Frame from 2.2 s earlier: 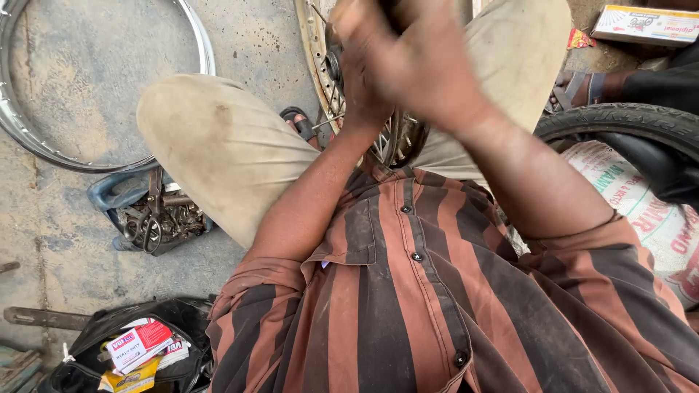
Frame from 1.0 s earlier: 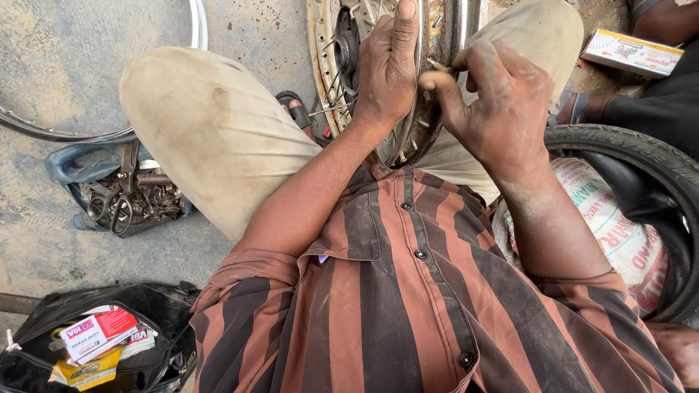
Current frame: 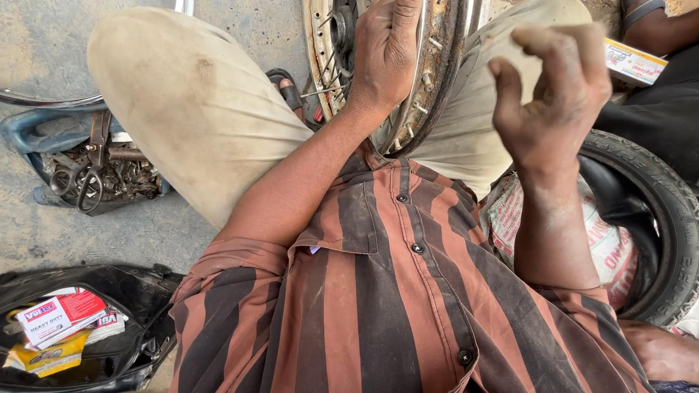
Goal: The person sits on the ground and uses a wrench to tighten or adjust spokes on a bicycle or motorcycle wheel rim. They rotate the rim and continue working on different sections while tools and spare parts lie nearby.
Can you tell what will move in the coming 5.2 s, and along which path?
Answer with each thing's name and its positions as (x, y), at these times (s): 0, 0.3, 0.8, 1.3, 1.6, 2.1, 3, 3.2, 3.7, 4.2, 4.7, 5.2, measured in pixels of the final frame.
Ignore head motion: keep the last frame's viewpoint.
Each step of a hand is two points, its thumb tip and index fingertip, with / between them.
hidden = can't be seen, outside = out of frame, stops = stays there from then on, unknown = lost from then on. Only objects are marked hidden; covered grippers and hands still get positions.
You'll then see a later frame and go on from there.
rusty spoked wheel: (382, 55) (397, 48) (398, 35) (388, 31) (389, 33) (393, 34) (438, 27) (452, 24) (434, 20) (414, 21) (416, 13) (384, 19)
small open-end wrench: hidden hidden (529, 62) (539, 68) (545, 71) (556, 77) (543, 129) (550, 130) (525, 140) (535, 141) (540, 136) hidden
left hand: (407, 3)/(407, 40) (401, 10)/(407, 13) (410, 35)/(418, 55) (422, 24)/(414, 48) (438, 21)/(423, 48) (422, 13)/(416, 52) (409, 24)/(425, 36) (411, 16)/(419, 26) (393, 23)/(404, 32) (384, 17)/(407, 45) (407, 15)/(402, 61) (411, 6)/(402, 38)
right hand: (493, 56)/(517, 43) (417, 92)/(446, 68) (434, 74)/(433, 56) (445, 52)/(450, 42) (433, 63)/(469, 60) (448, 64)/(458, 45) (440, 94)/(463, 83) (456, 127)/(465, 105) (436, 120)/(445, 91) (441, 103)/(461, 83) (437, 121)/(439, 88) (446, 84)/(443, 46)

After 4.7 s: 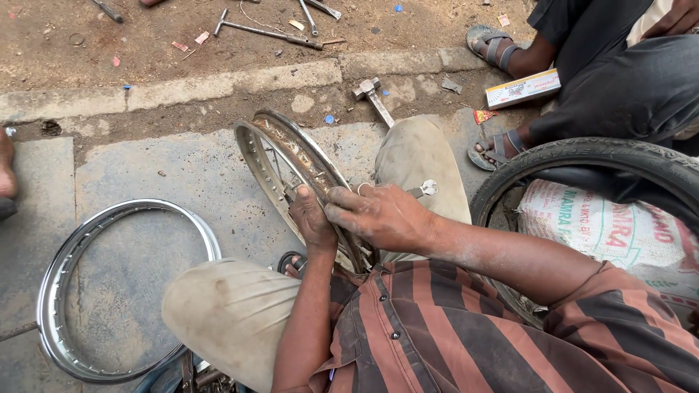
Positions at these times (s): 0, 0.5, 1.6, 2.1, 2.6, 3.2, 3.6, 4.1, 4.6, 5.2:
rusty spoked wheel: (300, 186) (287, 199) (295, 219) (302, 179) (322, 178) (319, 173) (319, 176) (314, 187) (310, 182) (315, 181)
small open-end wrench: (415, 192) hidden hidden (427, 197) (419, 193) (420, 192) (421, 193) (428, 177) hidden hidden
left hand: (299, 188)/(323, 203) (294, 186)/(314, 193) (302, 197)/(320, 206) (331, 192)/(323, 178) (292, 186)/(312, 172) (296, 183)/(314, 174) (295, 185)/(314, 182) (290, 189)/(308, 175) (290, 183)/(298, 203) (315, 210)/(326, 216)
right hand: (350, 227)/(333, 212) (341, 204)/(318, 193) (328, 219)/(328, 204) (335, 218)/(336, 191) (338, 212)/(342, 195) (345, 213)/(340, 199) (339, 212)/(340, 197) (372, 167)/(360, 149) (353, 230)/(349, 214) (353, 241)/(348, 221)

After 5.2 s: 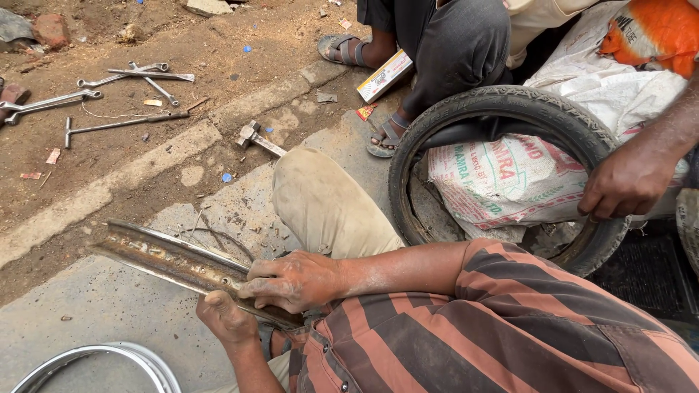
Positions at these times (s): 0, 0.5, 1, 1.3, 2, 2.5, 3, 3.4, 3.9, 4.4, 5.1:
rusty spoked wheel: (197, 273) (221, 248) (206, 286) (197, 286) (202, 287) (195, 283) (199, 269) (196, 269) (195, 291) (201, 304) (198, 305)
small open-end wrench: hidden hidden hidden hidden hidden hidden hidden hidden (375, 256) (285, 232) (256, 220)
left hand: (211, 302)/(240, 289) (221, 269)/(247, 261) (162, 290)/(173, 257) (170, 281)/(206, 277) (194, 268)/(202, 257) (217, 256)/(218, 253) (216, 257)/(215, 250) (221, 271)/(222, 253) (217, 277)/(232, 261) (206, 287)/(232, 268) (206, 289)/(234, 266)
right hand: (264, 310)/(247, 295) (283, 311)/(271, 300) (253, 304)/(225, 295) (235, 297)/(214, 266) (229, 255)/(212, 242) (239, 254)/(231, 236) (242, 251)/(257, 245) (243, 269)/(251, 256) (373, 244)/(377, 234) (288, 222)/(284, 223) (246, 193)/(244, 194)

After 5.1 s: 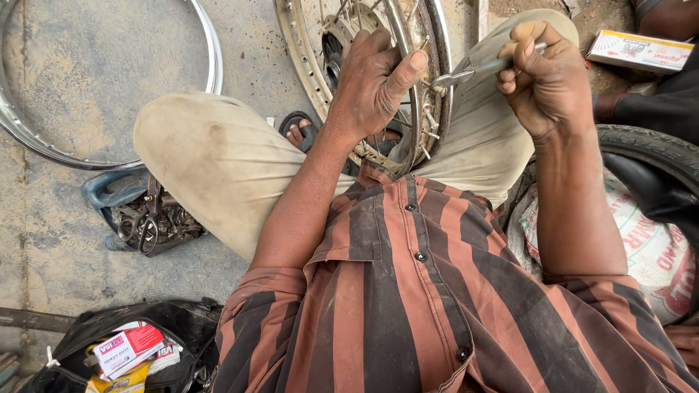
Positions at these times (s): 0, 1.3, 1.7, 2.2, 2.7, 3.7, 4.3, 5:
rusty spoked wheel: (366, 71) (368, 68) (363, 58) (406, 62) (433, 48) (428, 41) (439, 38) (433, 41)
small open-end wrench: (489, 68) (495, 95) (427, 146) (436, 38) (466, 120) (460, 117) (465, 131) (465, 118)
left hand: (414, 73)/(411, 77) (405, 64)/(398, 86) (403, 61)/(395, 88) (424, 57)/(414, 73) (444, 63)/(426, 55) (426, 53)/(395, 73) (429, 51)/(394, 76) (437, 48)/(405, 70)
right hand: (526, 36)/(520, 34) (544, 98)/(568, 91) (417, 210)/(418, 199) (430, 57)/(436, 26) (462, 122)/(474, 107) (452, 114)/(469, 102) (465, 125)/(475, 105) (453, 111)/(471, 101)

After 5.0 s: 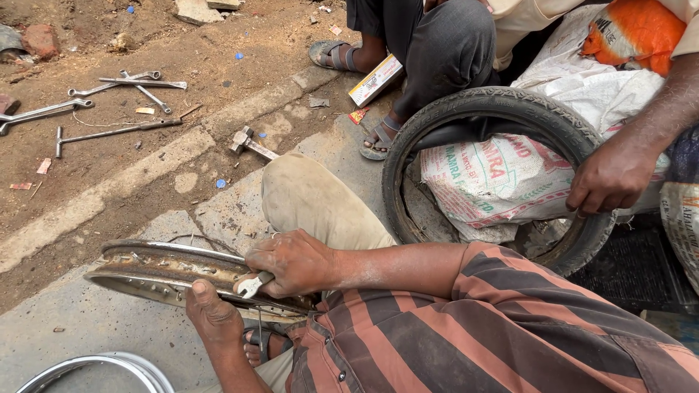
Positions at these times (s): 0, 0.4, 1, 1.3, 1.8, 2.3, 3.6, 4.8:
rusty spoked wheel: (197, 279) (193, 296) (187, 307) (193, 308) (193, 310) (194, 291) (188, 289) (184, 295)
small open-end wrench: (263, 279) (269, 284) (264, 291) (264, 281) (262, 286) (260, 292) (256, 297) (263, 299)
left hand: (194, 289)/(221, 285) (192, 302)/(216, 286) (196, 299)/(220, 296) (197, 300)/(222, 292) (200, 299)/(224, 292) (199, 297)/(220, 277) (194, 296)/(219, 294) (193, 304)/(218, 290)
right hand: (251, 287)/(254, 270) (259, 287)/(250, 273) (260, 286)/(244, 282) (256, 285)/(251, 275) (256, 287)/(247, 279) stops

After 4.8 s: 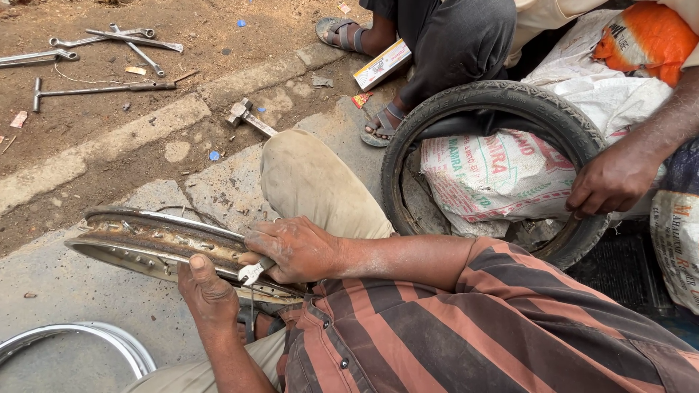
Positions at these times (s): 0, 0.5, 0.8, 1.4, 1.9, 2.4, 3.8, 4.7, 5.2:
small open-end wrench: (263, 265) (340, 135) (358, 136) (280, 228) (335, 79) (274, 239) (269, 257) (274, 262) (300, 266)
left hand: (194, 263)/(216, 254) (190, 264)/(211, 262) (187, 261)/(209, 266) (192, 262)/(209, 270) (190, 263)/(207, 263) (196, 265)/(215, 266) (198, 269)/(211, 248) (198, 267)/(218, 252) (193, 269)/(215, 261)
right hand: (253, 263)/(252, 247) (332, 99)/(308, 117) (352, 111)/(335, 127) (272, 248)/(256, 227) (328, 8)/(299, 38) (255, 255)/(262, 240) (252, 268)/(254, 247) (269, 265)/(254, 249) (268, 284)/(247, 209)

